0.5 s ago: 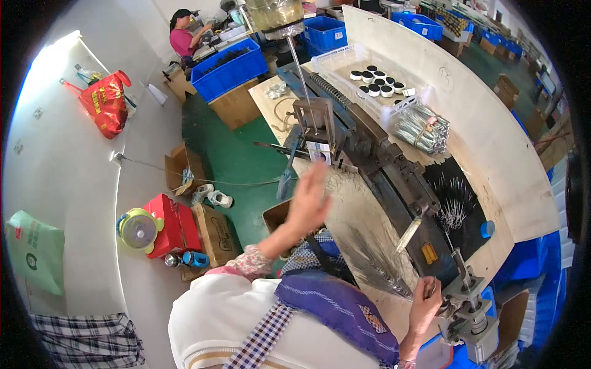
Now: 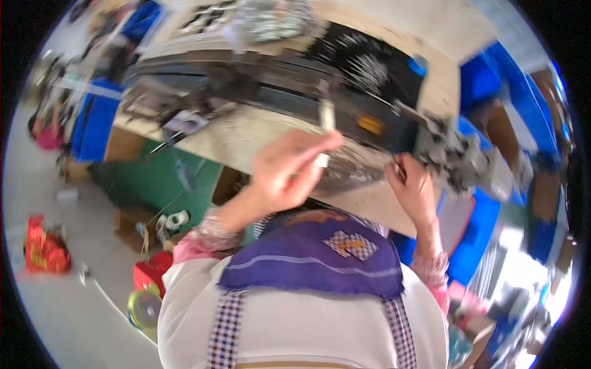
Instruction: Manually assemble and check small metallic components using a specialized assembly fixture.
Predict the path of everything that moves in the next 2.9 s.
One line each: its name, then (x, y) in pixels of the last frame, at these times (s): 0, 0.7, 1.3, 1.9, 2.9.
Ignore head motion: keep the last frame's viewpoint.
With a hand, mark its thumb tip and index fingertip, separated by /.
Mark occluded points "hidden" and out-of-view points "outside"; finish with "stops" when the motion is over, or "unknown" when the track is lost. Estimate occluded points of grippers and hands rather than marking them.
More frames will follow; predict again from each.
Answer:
cream-handled metal lever: (327, 118) (329, 118) (269, 101) stops
thin twisted wire brush: (377, 97) (374, 94) (392, 63) hidden hidden
U-shaped wire pin: hidden (343, 118) (354, 157) (359, 83) (373, 95)
left hand: (327, 163)/(342, 134) (341, 136)/(347, 152) (357, 156)/(354, 165) (339, 83)/(341, 75) (224, 115)/(241, 125)
right hand: (391, 168)/(399, 166) (395, 108)/(394, 100) (397, 71)/(401, 66) (369, 92)/(366, 83) (375, 142)/(369, 128)

